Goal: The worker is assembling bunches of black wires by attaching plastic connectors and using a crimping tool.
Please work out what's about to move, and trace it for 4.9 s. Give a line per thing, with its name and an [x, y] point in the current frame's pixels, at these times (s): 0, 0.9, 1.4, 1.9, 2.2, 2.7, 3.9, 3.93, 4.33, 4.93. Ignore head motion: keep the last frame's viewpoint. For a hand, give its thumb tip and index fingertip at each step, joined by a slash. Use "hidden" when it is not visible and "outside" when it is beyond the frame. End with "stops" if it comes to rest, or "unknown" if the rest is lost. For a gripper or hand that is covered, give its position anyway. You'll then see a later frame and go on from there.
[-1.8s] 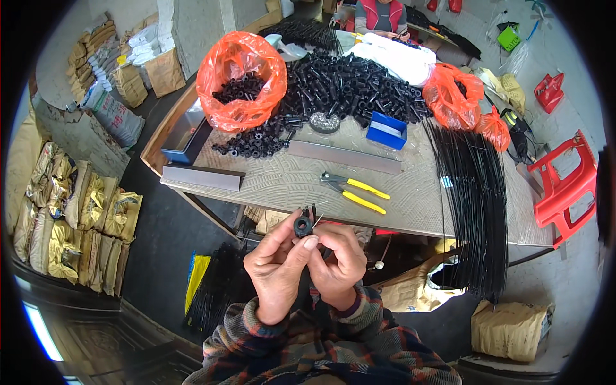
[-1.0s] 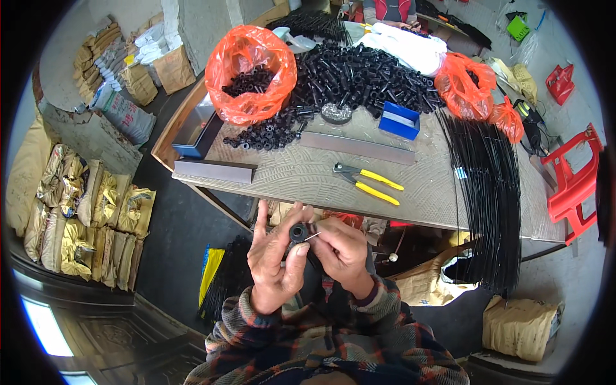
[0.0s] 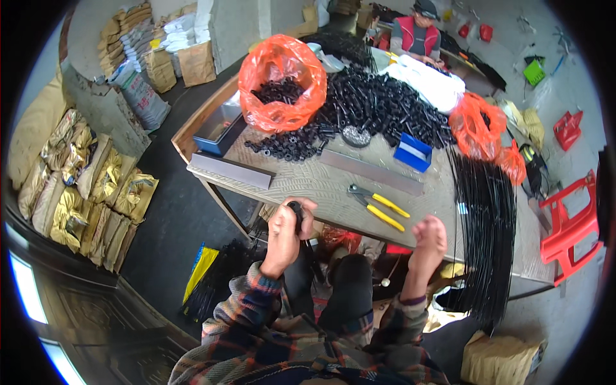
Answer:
black rib bunch with round plastic hub: [295, 211] [334, 243] [317, 247] [319, 249] [318, 266] [316, 305] [329, 299] [328, 297] [325, 281] [321, 259]
yellow-handled crimping pliers: [376, 205] [375, 201] [368, 229] [369, 241] [369, 258] [368, 293] [375, 300] [373, 296] [366, 279] [378, 199]
left hand: [288, 209]/[312, 209] [326, 240]/[348, 250] [305, 243]/[332, 261] [310, 251]/[327, 259] [318, 274]/[329, 262] [328, 334]/[346, 297] [334, 332]/[359, 293] [334, 329]/[358, 289] [341, 300]/[343, 271] [321, 260]/[333, 250]
right hand: [427, 224]/[424, 217] [373, 211]/[387, 207] [377, 241]/[374, 227] [386, 240]/[376, 229] [385, 259]/[385, 249] [384, 314]/[374, 299] [389, 332]/[373, 305] [386, 331]/[376, 298] [371, 297]/[368, 277] [363, 228]/[361, 226]

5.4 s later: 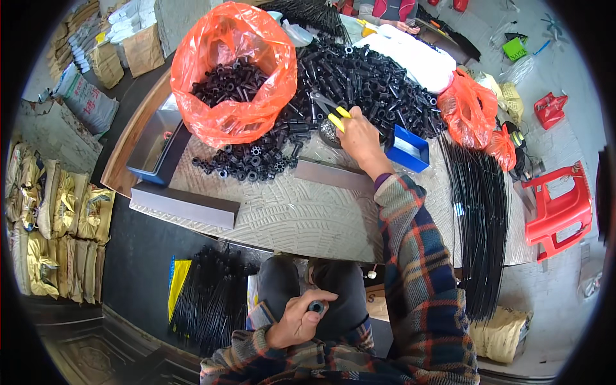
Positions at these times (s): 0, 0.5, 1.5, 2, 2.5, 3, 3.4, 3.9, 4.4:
black rib bunch with round plastic hub: [316, 308] [289, 286] [336, 346] [337, 339] [331, 340] [324, 342] [300, 325] [299, 330] [296, 331]
yellow-handled crimping pliers: [333, 115] [358, 157] [402, 316] [394, 310] [389, 329] [386, 323] [345, 307] [353, 322] [350, 323]
left hand: [317, 317]/[332, 294] [279, 290]/[307, 277] [336, 362]/[347, 330] [336, 356]/[348, 323] [326, 354]/[342, 323] [320, 359]/[335, 323] [294, 340]/[311, 311] [292, 348]/[314, 314] [287, 347]/[312, 312]
right hand: [338, 132]/[344, 127] [341, 192]/[336, 191] [350, 338]/[356, 335] [351, 330]/[356, 329] [335, 340]/[343, 335] [331, 341]/[336, 338] [327, 329]/[322, 314] [372, 313]/[359, 304] [377, 309]/[367, 297]

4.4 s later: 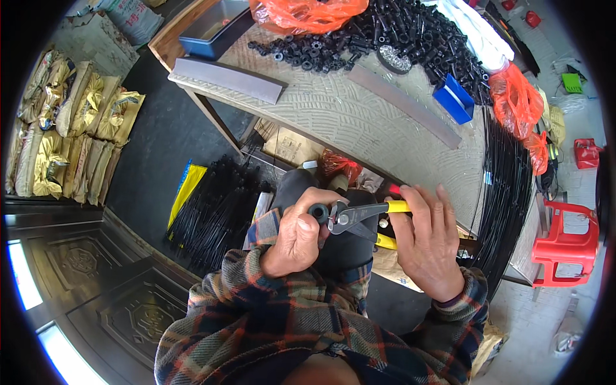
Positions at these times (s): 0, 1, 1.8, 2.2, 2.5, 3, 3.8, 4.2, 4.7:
black rib bunch with round plastic hub: [319, 213] [347, 230] [208, 169] hidden hidden hidden hidden hidden hidden
yellow-handled crimping pliers: [377, 222] [410, 249] [458, 175] stops
bunch of long black wire ribs: hidden hidden hidden hidden hidden [478, 206] [496, 195] [518, 188] [577, 148]
left hand: [307, 221]/[339, 200] [349, 245]/[372, 223] [200, 179]/[197, 149] [275, 177]/[264, 151] [338, 243]/[347, 225] [369, 282]/[384, 276] [366, 282]/[381, 278] [369, 284]/[382, 280] [362, 285]/[374, 280]
right hand: [404, 222]/[399, 202] [421, 271]/[413, 258] [473, 196]/[476, 183] [488, 199]/[498, 203] [471, 187]/[488, 194] [478, 196]/[480, 194] [493, 193]/[494, 196] [520, 170]/[516, 173] [582, 139]/[579, 137]

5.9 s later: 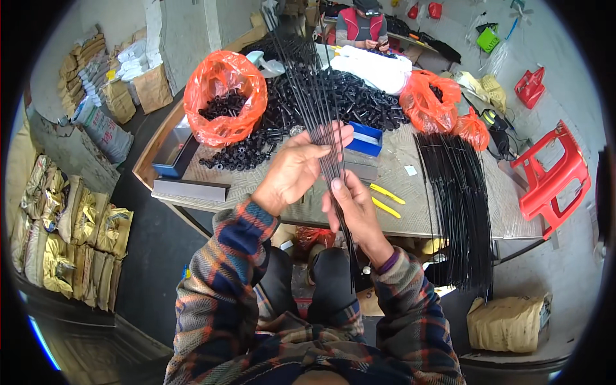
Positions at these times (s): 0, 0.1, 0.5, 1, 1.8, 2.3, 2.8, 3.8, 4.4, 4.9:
bunch of long black wire ribs: [321, 140] [323, 134] [323, 138] [293, 171] [324, 183] [329, 153] [367, 130] [309, 215] [316, 211] [310, 213]
left hand: [328, 139]/[341, 126] [329, 140]/[343, 128] [334, 150]/[347, 137] [307, 164]/[298, 146] [296, 144]/[313, 128] [330, 154]/[347, 128] [341, 165]/[344, 163] [315, 232]/[325, 199] [305, 217]/[324, 195] [307, 225]/[320, 191]
right hand: [336, 181]/[325, 178] [337, 176]/[327, 175] [341, 181]/[334, 175] [324, 226]/[310, 219] [305, 245]/[298, 240] [326, 200]/[315, 195] [369, 155]/[352, 153] [326, 261]/[324, 251] [366, 139]/[367, 139] [339, 148]/[338, 145]

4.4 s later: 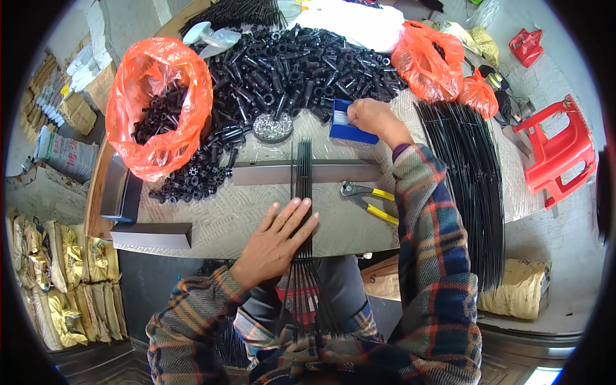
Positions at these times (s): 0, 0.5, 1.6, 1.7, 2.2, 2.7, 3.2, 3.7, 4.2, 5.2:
bunch of long black wire ribs: [303, 236] [296, 238] [303, 238] [295, 239] [300, 240] [300, 243] [299, 257] stops
left hand: [290, 244]/[311, 214] [294, 251]/[303, 209] [295, 251]/[308, 210] [293, 252]/[306, 212] [287, 251]/[305, 210] [300, 261]/[315, 220] [296, 277]/[309, 233] [304, 269]/[310, 234] [311, 283]/[307, 234] unknown
right hand: [354, 116]/[354, 116] [321, 142]/[319, 137] [327, 141]/[320, 140] [319, 142]/[315, 139] [332, 138]/[329, 139] [324, 138]/[322, 134] [354, 118]/[354, 116] [351, 105]/[350, 103] [330, 156]/[320, 155] [323, 153]/[313, 152]

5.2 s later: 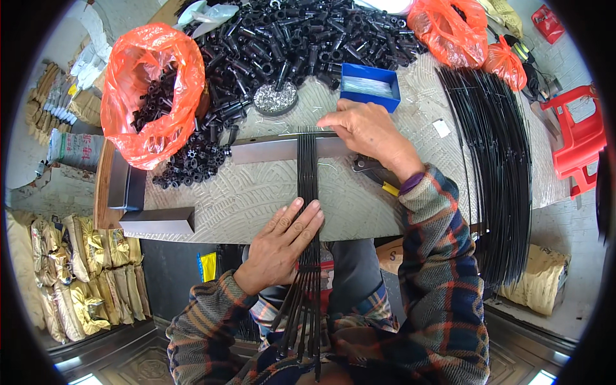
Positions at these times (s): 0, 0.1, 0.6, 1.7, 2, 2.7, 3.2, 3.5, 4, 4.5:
bunch of long black wire ribs: [310, 241] [310, 241] [309, 242] [309, 243] [311, 228] [311, 222] [298, 253] [304, 266] [308, 273] [302, 267]
thin silver tie wire: hidden hidden hidden hidden hidden hidden hidden [364, 56] [345, 277] [338, 270]
right hand: [336, 125]/[325, 124] [337, 125]/[326, 124] [336, 125]/[325, 124] [332, 121]/[333, 117] [340, 100]/[342, 97] [367, 69]/[363, 68] [367, 73]/[365, 74] [374, 61]/[372, 64] [373, 276]/[362, 288] [381, 268]/[357, 287]

